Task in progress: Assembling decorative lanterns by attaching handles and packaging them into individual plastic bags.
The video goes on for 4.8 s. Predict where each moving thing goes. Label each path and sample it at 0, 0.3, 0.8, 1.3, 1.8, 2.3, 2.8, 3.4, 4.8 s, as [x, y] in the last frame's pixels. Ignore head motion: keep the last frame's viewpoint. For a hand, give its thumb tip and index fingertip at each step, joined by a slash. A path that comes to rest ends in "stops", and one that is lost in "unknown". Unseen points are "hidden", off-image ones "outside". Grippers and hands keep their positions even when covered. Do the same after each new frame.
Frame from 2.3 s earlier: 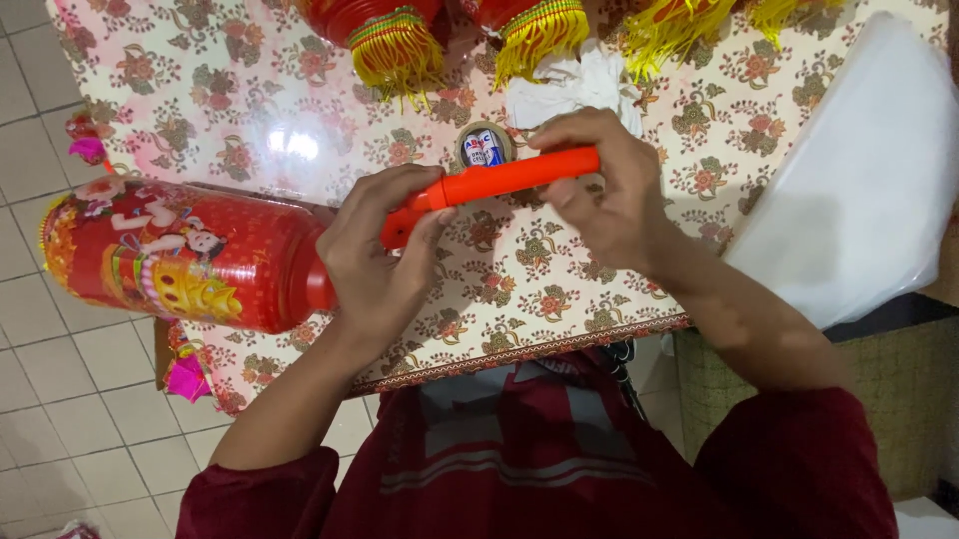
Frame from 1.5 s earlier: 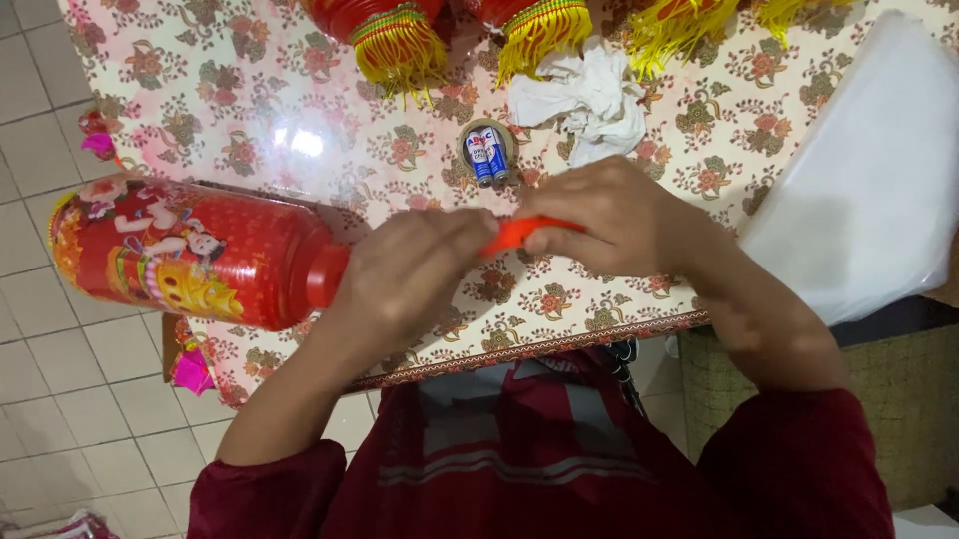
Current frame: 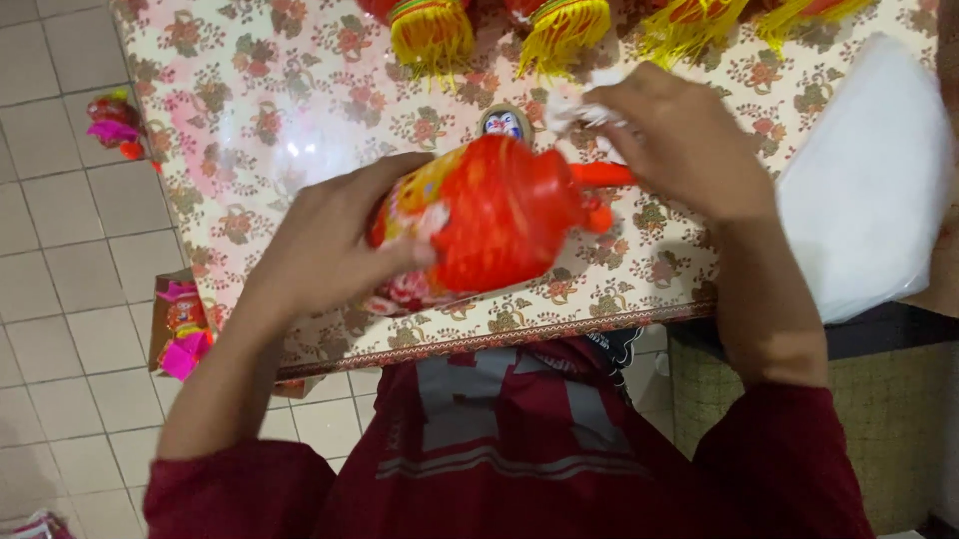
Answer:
red printed lantern: [468, 222] [501, 222] [516, 223] [527, 228] [561, 216] [580, 220] [574, 228] [572, 234] [574, 213]
crumpled white tissue: [587, 112] [689, 169] [455, 300] [603, 216] [515, 287] [697, 192] [631, 205] hidden hidden
left hand: [429, 252]/[426, 162] [457, 168]/[507, 191] [491, 189]/[492, 176] [505, 268]/[500, 168] [517, 319]/[508, 164] [527, 319]/[527, 222] [527, 284]/[523, 256] [535, 307]/[513, 206] [520, 293]/[515, 245]
right hand: [605, 118]/[582, 100] [709, 192]/[700, 130] [425, 369]/[393, 320] [598, 205]/[594, 180] [485, 299]/[489, 233] [676, 161]/[671, 153] [620, 188]/[610, 147] [560, 192]/[593, 202] [642, 163]/[638, 119]

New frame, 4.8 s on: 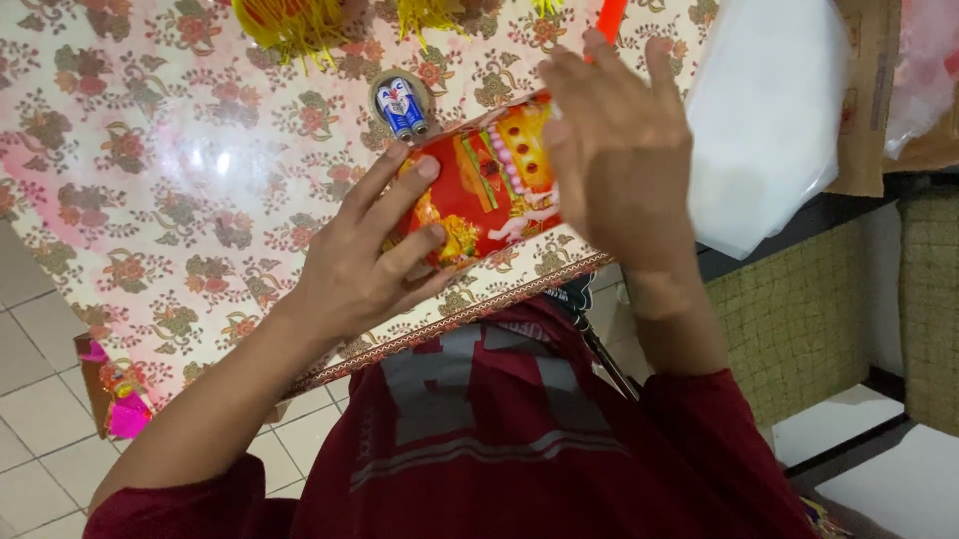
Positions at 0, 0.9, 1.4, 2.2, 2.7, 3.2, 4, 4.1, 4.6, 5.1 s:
red printed lantern: [494, 180] [494, 196] [526, 191] [478, 191] [441, 172] [401, 230] [178, 140] [155, 133] stops
orange-red lantern handle stick: [611, 18] [611, 18] [611, 18] [611, 18] [611, 18] [611, 18] [584, 162] [559, 167] [522, 198] [489, 225]
crumpled white tissue: hidden [546, 142] [551, 169] [559, 209] [563, 217] [568, 226] [504, 156] [488, 173] [475, 179] [492, 162]
left hand: [463, 272]/[440, 228] [467, 276]/[438, 245] [447, 239]/[436, 251] [441, 263]/[394, 117] [390, 202]/[361, 135] [333, 245]/[328, 163] [143, 192]/[157, 207] [400, 183]/[428, 238] [430, 197]/[440, 155] [500, 250]/[473, 193]
right hand: [550, 112]/[537, 64] [525, 142]/[528, 84] [465, 197]/[462, 203] [556, 227]/[550, 164] [482, 187]/[504, 166] [612, 233]/[580, 264] [499, 154]/[500, 119] [499, 187]/[516, 159] [462, 190]/[469, 149] [534, 154]/[502, 130]

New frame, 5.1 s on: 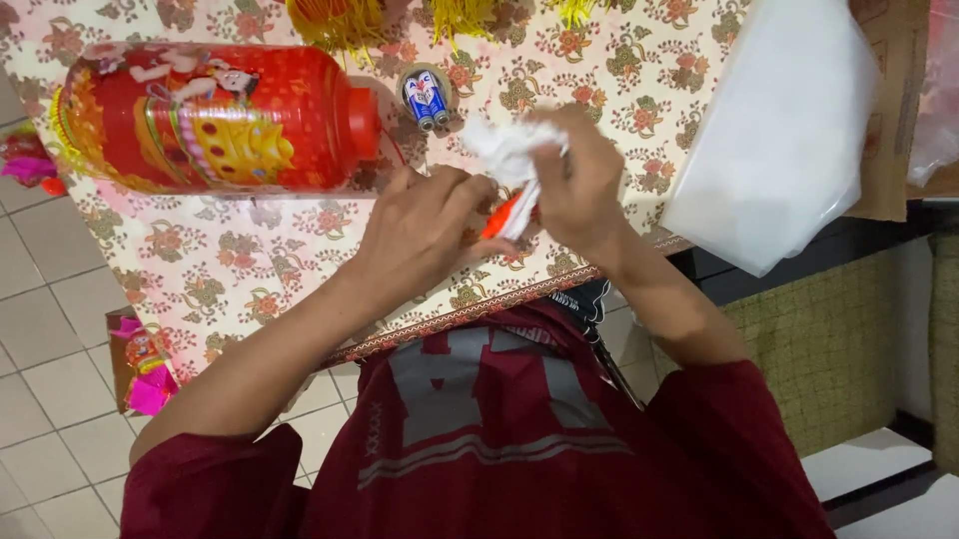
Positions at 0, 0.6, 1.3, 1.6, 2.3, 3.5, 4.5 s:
orange-red lantern handle stick: [502, 214] [483, 191] [510, 191] [526, 189] [331, 142] [507, 270] [517, 180]
crumpled white tissue: [509, 157] [489, 180] [543, 193] [608, 176] [482, 165] [355, 200] [522, 85]
left hand: [512, 244]/[490, 187] [472, 200]/[466, 185] [477, 199]/[464, 175] [469, 206]/[463, 180] [391, 183]/[409, 155] [460, 251]/[476, 236] [460, 174]/[468, 183]
right hand: [549, 149]/[522, 129] [484, 200]/[502, 162] [533, 213]/[558, 185] [569, 188]/[584, 156] [484, 171]/[483, 132] [413, 197]/[397, 199] [591, 56]/[564, 48]

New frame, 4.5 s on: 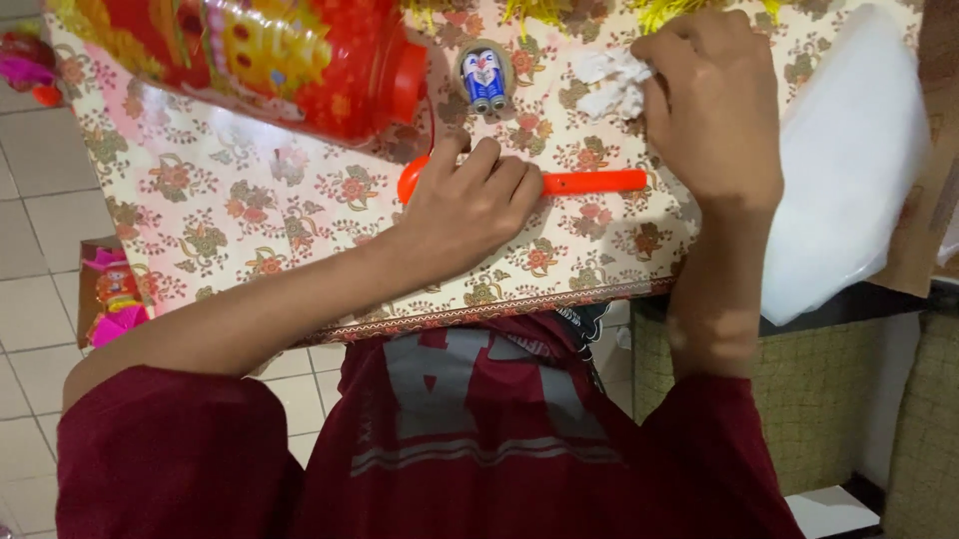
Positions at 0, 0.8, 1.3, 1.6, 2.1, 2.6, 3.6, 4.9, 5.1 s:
red printed lantern: [255, 52] [271, 57] [451, 115] [459, 112] [393, 74] [343, 48] [350, 46] [246, 48] [217, 29]
orange-red lantern handle stick: [566, 183] [571, 162] [587, 125] [567, 142] hidden hidden hidden hidden hidden
crumpled white tissue: [611, 82] [670, 87] stops
left hand: [507, 165]/[513, 177] [323, 164]/outside [363, 122]/[412, 50] [347, 92]/[430, 58] [228, 75]/outside [181, 59]/outside [267, 116]/outside [275, 87]/[133, 111] [53, 100]/outside
right hand: [667, 68]/[641, 53] [539, 179]/[543, 151] [610, 94]/[588, 44] [560, 99]/[569, 53] [571, 173]/[543, 204] [569, 134]/[565, 108] [525, 176]/[561, 140] [500, 166]/[487, 182] [517, 168]/[513, 194]

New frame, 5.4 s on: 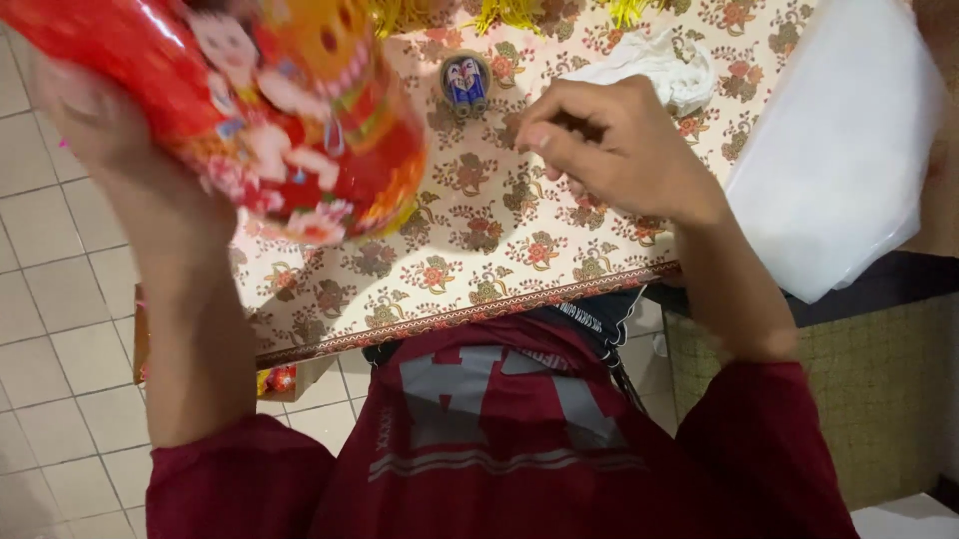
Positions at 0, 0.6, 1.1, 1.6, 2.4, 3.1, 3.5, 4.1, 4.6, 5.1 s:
red printed lantern: [262, 105] [322, 168] [302, 171] stops
clear plastic bag: hidden hidden hidden [838, 190] [652, 79] [440, 246] [524, 254] [582, 238] [650, 236] [644, 216]
left hand: [78, 71]/outside [389, 266]/[347, 117] [577, 246]/[617, 152] [766, 179]/[770, 173] [555, 22]/outside [163, 281]/[194, 228] [305, 311]/[276, 323] [544, 270]/[521, 222] [502, 229]/[448, 186] [510, 244]/[543, 236]
right hand: [532, 126]/[519, 139] [742, 119]/[761, 104] [796, 173]/[804, 155] [788, 222]/[821, 188] [753, 187]/[786, 148] [682, 173]/[738, 99] [827, 164]/[871, 113] [550, 287]/[583, 217] [715, 227]/[709, 247] [660, 243]/[664, 197]

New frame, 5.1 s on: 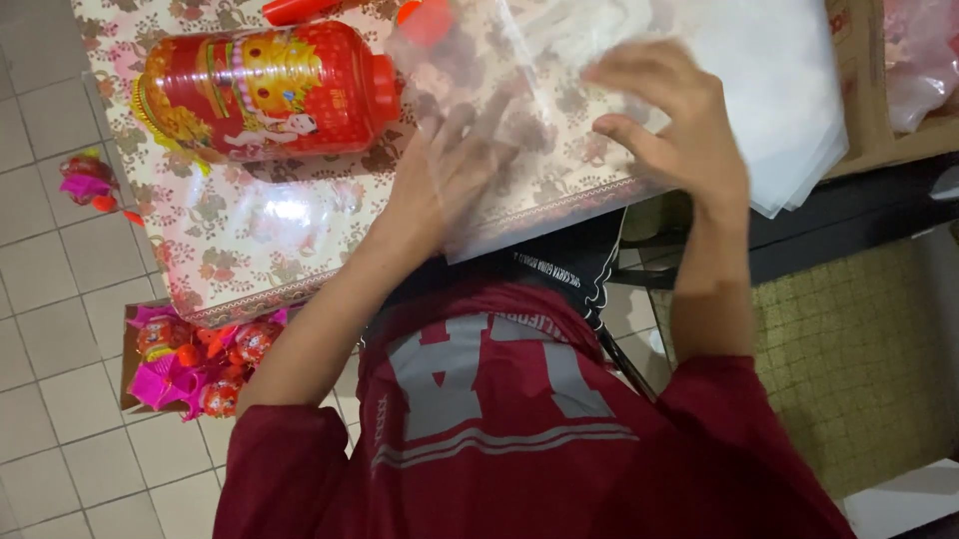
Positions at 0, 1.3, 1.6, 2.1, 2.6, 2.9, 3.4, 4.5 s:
red printed lantern: [267, 93] [267, 93] [267, 93] [267, 93] [267, 93] [267, 93] [267, 93] [283, 70]
clear plastic bag: [577, 112] [584, 110] [588, 122] [589, 103] [597, 113] [594, 119] [590, 100] [616, 80]
left hand: [468, 171]/[496, 157] [545, 204]/[579, 77] [535, 205]/[557, 103] [552, 171]/[556, 86] [558, 212]/[573, 77] [558, 205]/[572, 98] [520, 87]/[495, 21] [297, 139]/[238, 4]
right hand: [590, 122]/[586, 79] [643, 96]/[647, 91] [731, 70]/[732, 75] [752, 70]/[754, 78] [695, 101]/[700, 64] [674, 151]/[678, 67] [714, 93]/[706, 89] [764, 66]/[758, 41]

